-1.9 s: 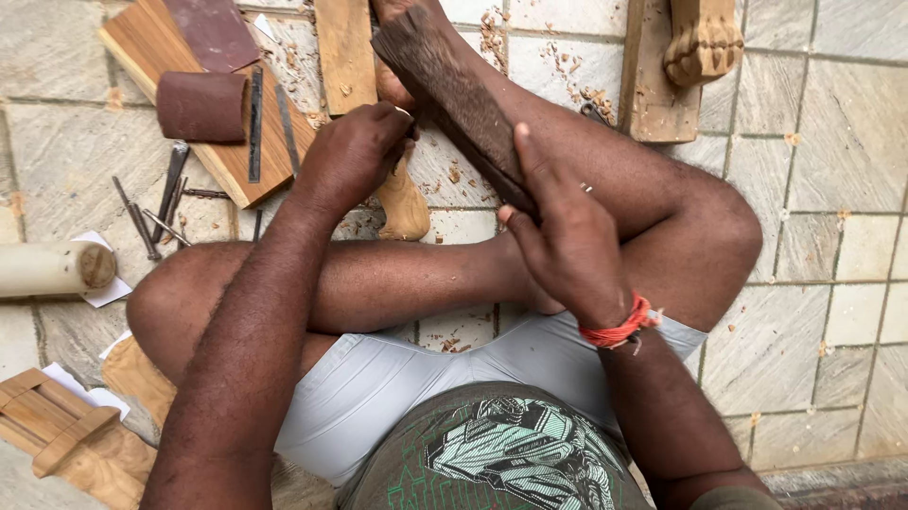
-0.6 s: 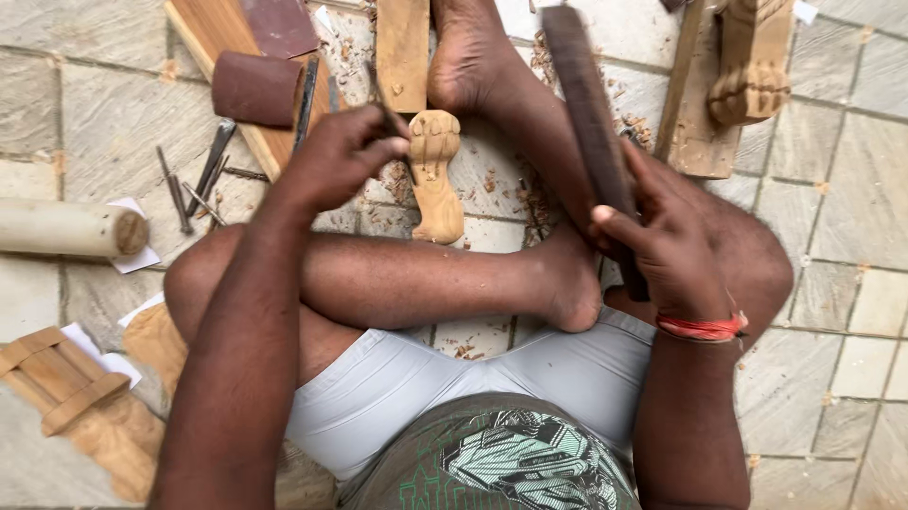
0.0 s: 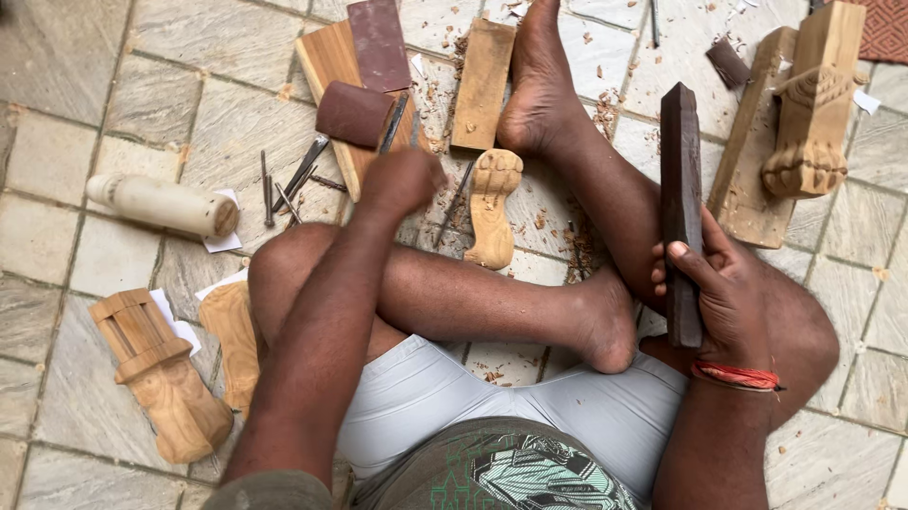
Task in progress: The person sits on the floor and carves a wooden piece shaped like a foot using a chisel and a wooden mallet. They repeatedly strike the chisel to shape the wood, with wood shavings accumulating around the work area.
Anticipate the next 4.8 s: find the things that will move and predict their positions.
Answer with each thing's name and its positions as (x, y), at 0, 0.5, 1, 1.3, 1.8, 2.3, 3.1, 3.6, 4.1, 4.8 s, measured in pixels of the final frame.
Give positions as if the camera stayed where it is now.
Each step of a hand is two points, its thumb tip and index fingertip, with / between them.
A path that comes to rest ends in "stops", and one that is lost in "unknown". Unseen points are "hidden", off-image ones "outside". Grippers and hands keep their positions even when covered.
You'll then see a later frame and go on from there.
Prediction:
dark wooden mallet stick: (681, 213) (679, 205) (717, 196) (713, 204) (708, 195) (677, 195) (656, 153) (548, 303) (563, 269) (559, 288)
short narrow steel chisel: hidden hidden hidden hidden hidden (473, 150) (511, 213) (507, 197) (508, 198) (501, 202)
left hand: (433, 178)/(432, 178) (362, 206)/(341, 193) (340, 212)/(327, 205) (351, 222)/(328, 207) (337, 138)/(315, 129) (487, 157)/(484, 154) (503, 245)/(507, 248) (503, 245)/(505, 238) stops
right hand: (674, 248)/(693, 200) (687, 237)/(689, 196) (728, 227)/(710, 210) (720, 232)/(710, 206) (712, 229)/(709, 189) (674, 229)/(685, 183) (627, 249)/(716, 196) (581, 267)/(595, 260) (602, 260)/(600, 243) (589, 253)/(603, 249)

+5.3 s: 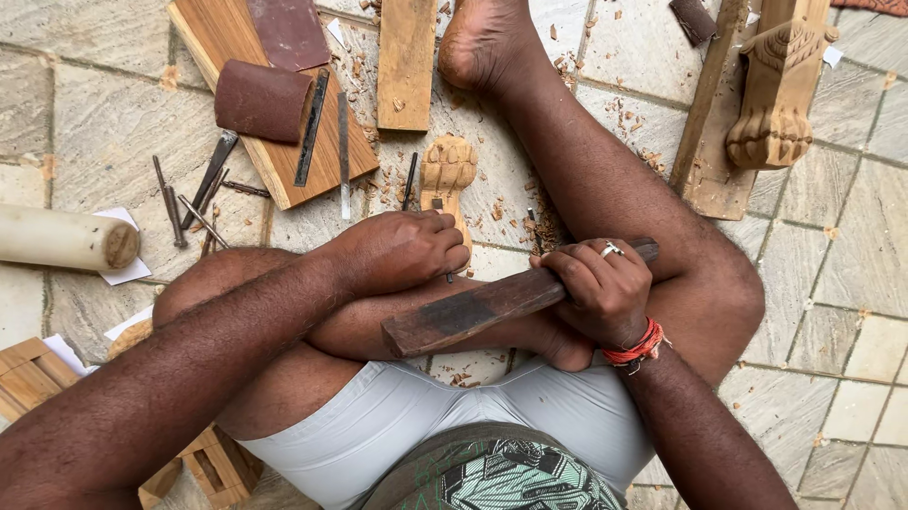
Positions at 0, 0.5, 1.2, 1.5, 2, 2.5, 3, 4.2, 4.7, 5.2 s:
dark wooden mallet stick: (511, 297) (503, 283) (532, 221) (611, 170) (611, 189) (475, 157) (458, 148) (574, 178) (545, 168) (539, 148)
short narrow steel chisel: (437, 207) (434, 208) (418, 162) (397, 167) (438, 164) (443, 169) (427, 160) (463, 166) (482, 167) (478, 158)
left hand: (444, 262)/(441, 253) (439, 259)/(438, 254) (418, 181)/(424, 182) (411, 172)/(408, 163) (436, 178)/(436, 159) (442, 179)/(439, 162) (439, 170)/(427, 154) (459, 178)/(457, 156) (456, 174)/(472, 159) (462, 173)/(463, 160)
right hand: (535, 262)/(548, 258) (543, 273)/(548, 263) (564, 253)/(585, 242) (575, 255)/(603, 220) (592, 250)/(614, 195) (498, 244)/(548, 168) (492, 229)/(512, 143) (555, 259)/(625, 185) (522, 239)/(589, 182) (534, 235)/(581, 158)

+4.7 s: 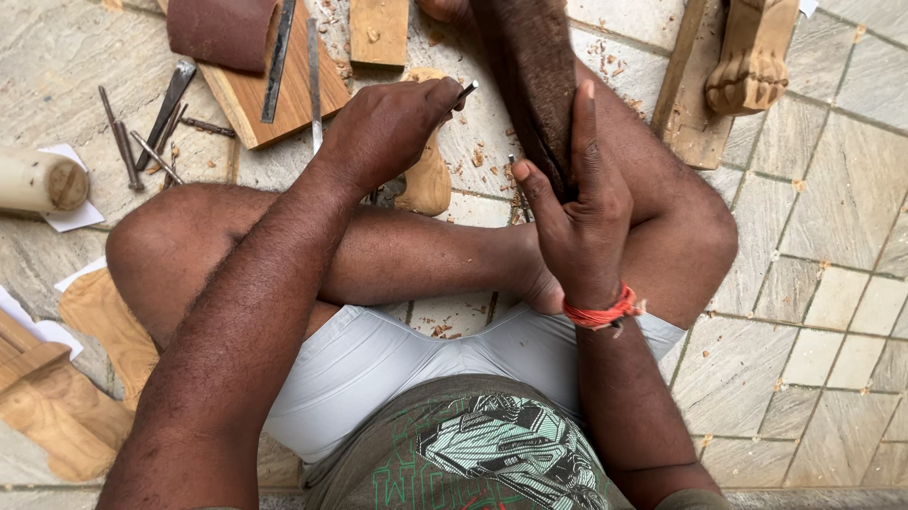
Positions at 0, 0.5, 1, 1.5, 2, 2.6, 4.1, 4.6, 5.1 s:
dark wooden mallet stick: (532, 88) (524, 74) (503, 75) (525, 79) (665, 133) (633, 130) (617, 122) (571, 103) (517, 40)
long thin dark chisel: (387, 168) (387, 168) (387, 168) (387, 168) (387, 168) (387, 168) (403, 25) (392, 32) (408, 33)
short narrow steel chisel: (464, 95) (458, 86) (448, 80) (443, 77) (244, 27) (291, 28) (299, 54) stops
left hand: (434, 108)/(451, 94) (441, 109)/(442, 95) (443, 108)/(437, 91) (439, 108)/(436, 95) (262, 50)/(245, 30) (276, 48)/(273, 27) (428, 67)/(427, 34) (420, 72)/(415, 50) (425, 76)/(424, 61)
right hand: (505, 170)/(579, 100) (516, 170)/(567, 87) (528, 159)/(561, 77) (557, 159)/(582, 65) (653, 155)/(646, 141) (628, 152)/(621, 125) (606, 152)/(612, 106) (537, 177)/(605, 75) (520, 104)/outside

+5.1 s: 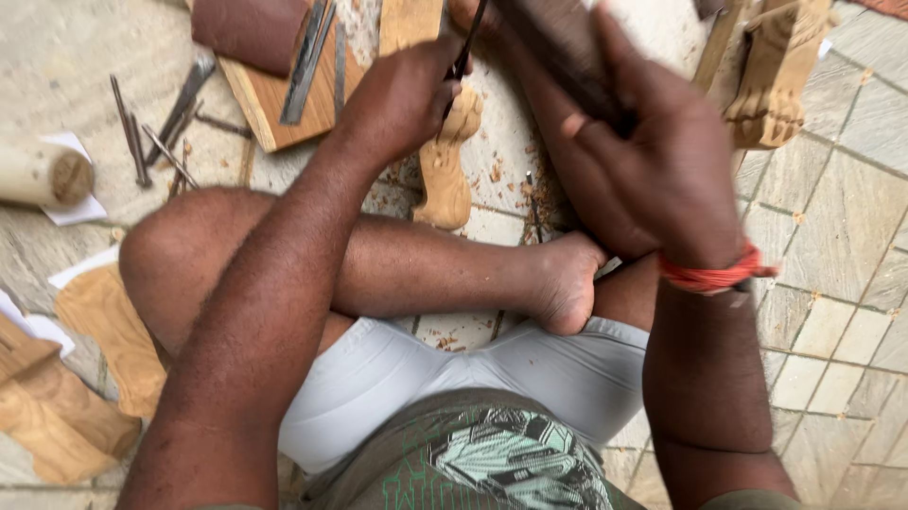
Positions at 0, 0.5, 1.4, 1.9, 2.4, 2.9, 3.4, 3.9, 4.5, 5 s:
dark wooden mallet stick: (570, 60) (634, 76) (575, 98) (645, 136) (572, 109) (565, 118) (527, 109) (552, 115) (543, 112) (547, 105)
long thin dark chisel: (467, 45) (464, 51) (468, 67) (455, 59) (468, 78) (468, 90) (461, 103) (460, 95) (458, 91) (456, 79)
left hand: (458, 82)/(457, 66) (460, 88)/(453, 72) (450, 101)/(452, 88) (458, 97)/(453, 82) (451, 105)/(454, 84) (450, 106)/(452, 97) (436, 104)/(444, 106) (439, 104)/(447, 97) (445, 118)/(444, 104) (442, 119)/(439, 102)
right hand: (565, 124)/(602, 22) (572, 127)/(623, 38) (569, 186)/(638, 91) (589, 214)/(671, 143) (552, 202)/(635, 130) (542, 206)/(624, 137) (542, 203)/(623, 143) (531, 203)/(617, 137) (531, 197)/(611, 126) (533, 194)/(599, 87)

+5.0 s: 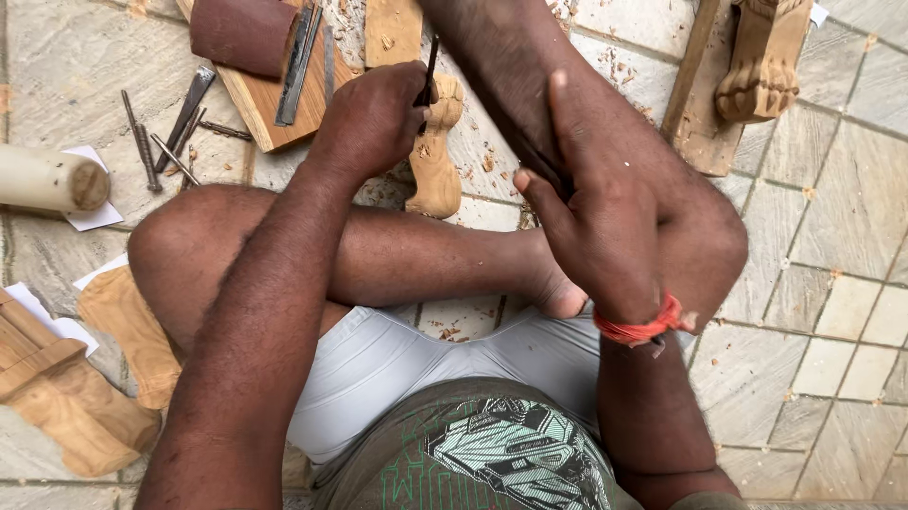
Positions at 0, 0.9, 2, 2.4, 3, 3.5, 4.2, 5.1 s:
dark wooden mallet stick: (504, 85) (575, 119) (619, 150) (612, 152) (611, 151) (609, 149) (608, 147) (604, 135)
long thin dark chisel: (430, 71) (456, 41) (246, 20) (249, 47) stops
wide flat steel chisel: (294, 69) (294, 69) (294, 69) (294, 69) (294, 69) (305, 55) (345, 43) (394, 150)
left hand: (421, 112)/(417, 95) (444, 94)/(438, 74) (259, 54)/(261, 62) (289, 79)/(267, 78) (263, 63)/(253, 70) (292, 89)/(262, 83) (332, 80)/(316, 44) (388, 95)/(393, 83)
right hand: (501, 175)/(549, 62) (540, 180)/(608, 90) (603, 172)/(628, 118) (592, 174)/(620, 118) (592, 174)/(624, 120) (587, 174)/(623, 120) (585, 174)/(621, 119) (551, 177)/(638, 83)

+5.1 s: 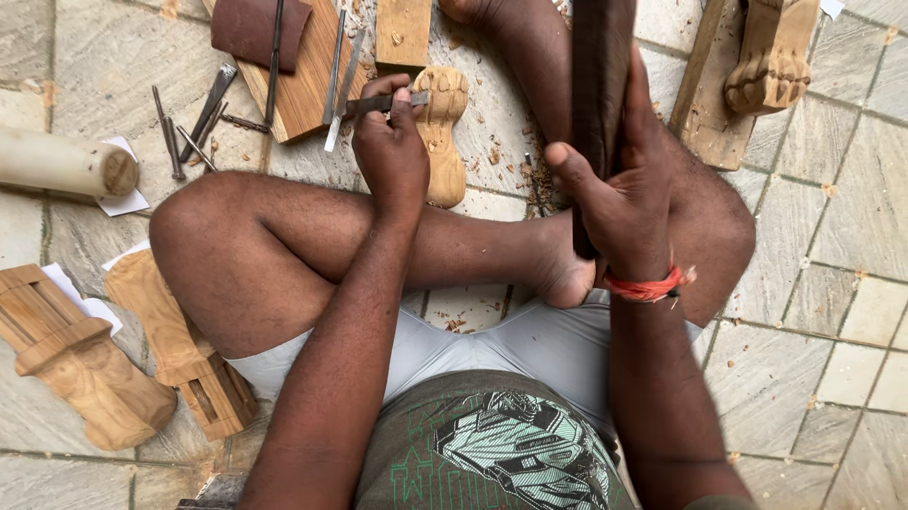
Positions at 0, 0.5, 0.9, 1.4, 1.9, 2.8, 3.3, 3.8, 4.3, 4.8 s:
dark wooden mallet stick: (599, 106) (437, 82) (449, 85) (582, 69) (586, 70) (571, 35) (571, 35) (568, 45) (593, 90) (623, 100)
wide flat steel chisel: (386, 102) (387, 83) (388, 67) (389, 49) (427, 25) (429, 38) (437, 38) (439, 38) (451, 31) (455, 29)
left hand: (403, 92)/(408, 82) (412, 106)/(410, 98) (414, 109)/(410, 108) (407, 62)/(392, 29) (437, 55)/(430, 36) (435, 60)/(433, 50) (437, 68)/(437, 56) (437, 71)/(441, 39) (444, 68)/(440, 45) (451, 70)/(447, 59)
right hand: (549, 150)/(629, 55) (462, 91)/(395, 58) (477, 95)/(418, 52) (556, 114)/(606, 30) (560, 89)/(607, 13) (546, 47)/(560, 33) (546, 33)/(564, 22) (546, 74)/(567, 10) (564, 108)/(617, 43) (608, 101)/(643, 55)

